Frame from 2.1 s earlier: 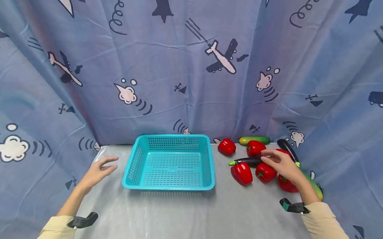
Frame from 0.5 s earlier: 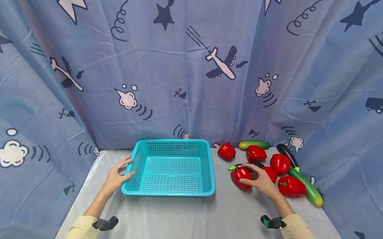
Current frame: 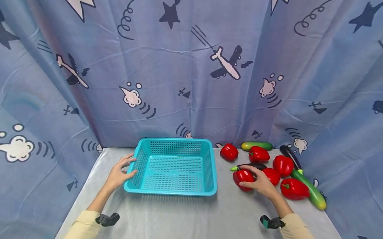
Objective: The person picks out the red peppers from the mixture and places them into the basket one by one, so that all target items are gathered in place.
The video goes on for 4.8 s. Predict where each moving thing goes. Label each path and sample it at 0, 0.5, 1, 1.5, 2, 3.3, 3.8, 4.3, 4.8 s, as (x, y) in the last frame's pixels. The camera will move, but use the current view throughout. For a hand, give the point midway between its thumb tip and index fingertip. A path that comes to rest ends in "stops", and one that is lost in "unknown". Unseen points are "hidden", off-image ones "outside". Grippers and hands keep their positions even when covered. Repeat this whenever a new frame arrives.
red bell pepper: (244, 180) (243, 180) (241, 176) (240, 169) (234, 159) (203, 152) (189, 151) (177, 151) (171, 154)
right hand: (247, 173) (246, 173) (246, 169) (247, 162) (242, 155) (212, 147) (197, 146) (184, 146) (178, 149)

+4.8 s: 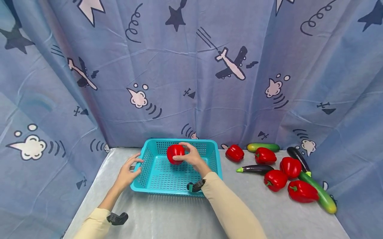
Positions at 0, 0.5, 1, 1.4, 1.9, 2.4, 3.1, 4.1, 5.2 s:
red bell pepper: (176, 155) (173, 160) (169, 161) (169, 161) (169, 161) (169, 160) (172, 159) (177, 162) (174, 160)
right hand: (184, 150) (184, 154) (185, 154) (184, 156) (180, 155) (178, 156) (180, 155) (184, 157) (184, 154)

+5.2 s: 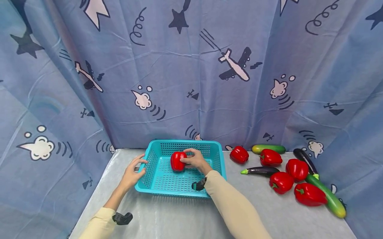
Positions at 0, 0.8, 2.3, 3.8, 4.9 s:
right hand: (188, 156) (187, 155) (189, 157) (218, 145) (254, 152)

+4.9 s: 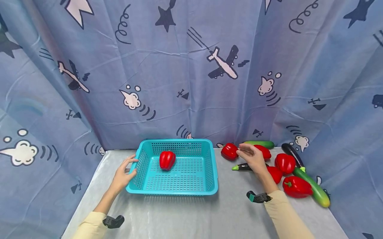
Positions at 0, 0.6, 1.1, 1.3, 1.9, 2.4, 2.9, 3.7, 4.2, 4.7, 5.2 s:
red bell pepper: (230, 151) (230, 151) (231, 152) (231, 152) (230, 152) (229, 150) (231, 151) (233, 151) (222, 150) (211, 149) (201, 149)
right hand: (244, 148) (239, 147) (235, 147) (235, 146) (235, 148) (236, 144) (238, 145) (241, 147) (231, 145) (220, 145) (210, 145)

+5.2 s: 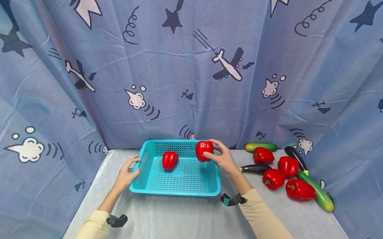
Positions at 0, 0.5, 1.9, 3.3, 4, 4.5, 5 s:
red bell pepper: (205, 151) (195, 153) (185, 155) (185, 160) stops
right hand: (213, 146) (204, 147) (193, 149) (192, 155) (192, 153) (196, 148) (202, 144)

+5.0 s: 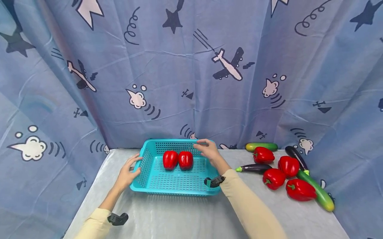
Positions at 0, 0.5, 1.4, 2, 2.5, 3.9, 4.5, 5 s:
right hand: (202, 144) (205, 145) (226, 153) (248, 156) (265, 157) (269, 150) stops

